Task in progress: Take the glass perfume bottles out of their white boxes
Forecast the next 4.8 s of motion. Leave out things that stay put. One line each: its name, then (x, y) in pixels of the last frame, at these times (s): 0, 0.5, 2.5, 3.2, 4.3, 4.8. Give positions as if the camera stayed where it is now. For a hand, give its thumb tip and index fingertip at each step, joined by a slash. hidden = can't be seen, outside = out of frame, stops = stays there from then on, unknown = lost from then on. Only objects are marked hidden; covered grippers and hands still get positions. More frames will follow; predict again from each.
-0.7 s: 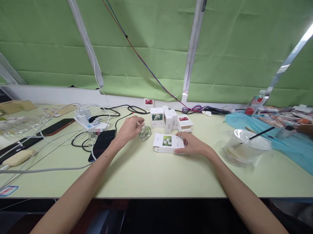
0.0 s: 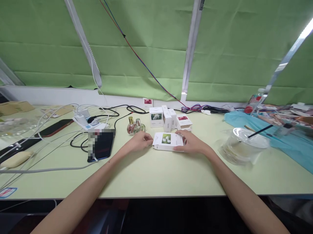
white perfume box with light green flower picture: (168, 141) (167, 140) (199, 108) (183, 119) (177, 112) (177, 112)
white perfume box with dark green flower picture: (156, 118) (156, 118) (156, 118) (158, 118) (155, 137) (155, 141)
left hand: (153, 142)/(153, 144) (158, 143)/(161, 139) unknown
right hand: (174, 149)/(174, 134) (172, 155)/(171, 134) (195, 110)/(198, 112) (183, 121)/(188, 119) (166, 127)/(167, 132) (164, 137)/(164, 138)

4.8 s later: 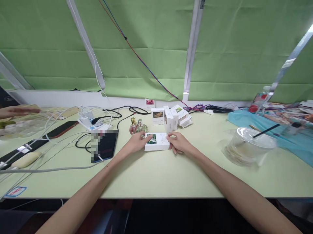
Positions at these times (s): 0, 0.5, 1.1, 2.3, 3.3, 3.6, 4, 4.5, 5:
white perfume box with dark green flower picture: (157, 141) (159, 141) (159, 141) (163, 143) (167, 144) (177, 143) (177, 142) (176, 141) (178, 143)
round greenish glass perfume bottle with silver cap: hidden hidden hidden hidden hidden (155, 142) (147, 135) (144, 128) (144, 128)
left hand: (154, 136)/(148, 139) (157, 136)/(151, 137) (158, 138)/(152, 138) (153, 147)/(156, 144) (157, 148)/(157, 147) (150, 140)/(149, 139) (147, 129)/(148, 128) (158, 137)/(157, 139) (166, 143)/(167, 142)
right hand: (166, 137)/(166, 138) (173, 140)/(170, 137) (160, 147)/(160, 132) (167, 155)/(166, 134) (173, 156)/(168, 136) (184, 153)/(177, 135) (185, 153)/(178, 134) (182, 151)/(176, 132) (182, 157)/(172, 134)

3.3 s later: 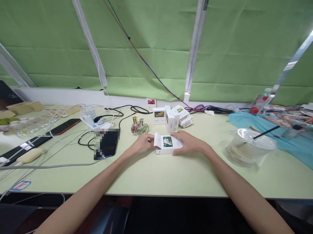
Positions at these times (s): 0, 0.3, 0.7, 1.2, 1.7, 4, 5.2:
white perfume box with dark green flower picture: (168, 144) (178, 142) (178, 142) (177, 140) (180, 142) hidden (189, 109)
round greenish glass perfume bottle with silver cap: hidden (158, 141) (150, 133) (147, 130) stops
white perfume box with yellow flower picture: (159, 116) (159, 116) (159, 116) (159, 116) (159, 116) (159, 120) (161, 131)
left hand: (159, 147)/(159, 146) (151, 139)/(150, 138) (149, 128)/(149, 127) (160, 136)/(158, 138) (167, 143)/(169, 141) (160, 117)/(158, 112) (163, 128)/(160, 123)
right hand: (174, 155)/(169, 136) (185, 153)/(178, 134) (185, 152)/(179, 134) (183, 151)/(177, 132) (182, 156)/(174, 134) unknown

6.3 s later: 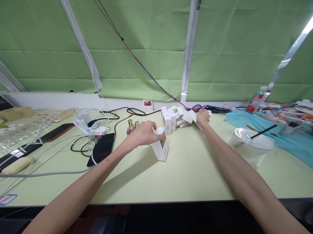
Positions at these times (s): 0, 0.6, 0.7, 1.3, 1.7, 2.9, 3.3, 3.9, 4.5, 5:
white perfume box with yellow flower picture: (160, 146) (166, 150) (166, 152) (167, 151) (167, 151) (166, 151) (166, 152) (179, 148) (197, 143) (197, 143)
white cardboard box insert: hidden hidden hidden hidden hidden hidden hidden (154, 148) (158, 145) (161, 143)
left hand: (164, 137)/(156, 132) (164, 149)/(153, 154) (164, 150)/(152, 156) (163, 149)/(151, 148) (163, 144)/(150, 146) (156, 155)/(155, 147) (159, 157)/(161, 155) (149, 147)/(148, 148) (153, 142)/(150, 144) (154, 138)/(154, 144)

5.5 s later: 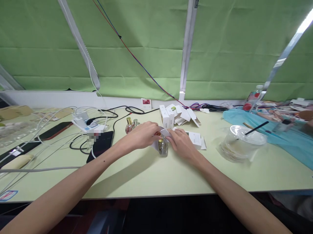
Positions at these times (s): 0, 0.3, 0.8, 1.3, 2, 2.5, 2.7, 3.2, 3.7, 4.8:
white perfume box with yellow flower picture: (194, 139) (194, 139) (194, 139) (194, 139) (194, 139) (190, 137) (188, 136) (189, 130) (183, 134) (176, 145)
white cardboard box insert: (163, 135) (165, 130) (164, 121) (178, 122) (173, 126) (168, 136) (166, 137) (167, 132) (174, 136) (172, 137)
round glass perfume bottle with gold cap: (163, 148) (163, 148) (151, 141) (146, 134) stops
left hand: (160, 136)/(159, 139) (159, 139)/(158, 141) (149, 133)/(149, 135) (142, 127)/(144, 128) (170, 127)/(167, 133) (169, 136)/(168, 134) (167, 137)/(166, 133) (165, 132)/(165, 129) (172, 136)/(171, 136) (173, 137)/(168, 142)
right hand: (168, 136)/(165, 133) (171, 133)/(167, 132) (178, 128)/(174, 125) (182, 125)/(179, 126) (176, 128)/(172, 126) (180, 137)/(182, 127) (183, 145)/(184, 128) (191, 119)/(188, 118) (183, 123)/(178, 120) (174, 136)/(173, 132)

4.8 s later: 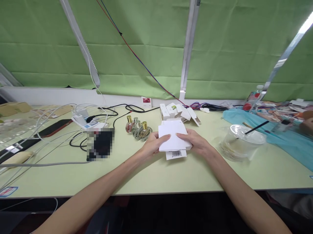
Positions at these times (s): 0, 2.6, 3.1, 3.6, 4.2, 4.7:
white perfume box with yellow flower picture: (177, 143) (181, 117) (182, 119) (182, 119) hidden hidden
white cardboard box insert: (172, 136) (179, 115) (179, 116) hidden hidden hidden
left hand: (173, 135)/(168, 140) (176, 142)/(171, 153) (176, 143)/(171, 153) stops
right hand: (175, 134)/(174, 131) (180, 125)/(180, 112) (176, 124)/(176, 111) (175, 115)/(177, 113) (174, 125)/(175, 120) (175, 113)/(174, 116)

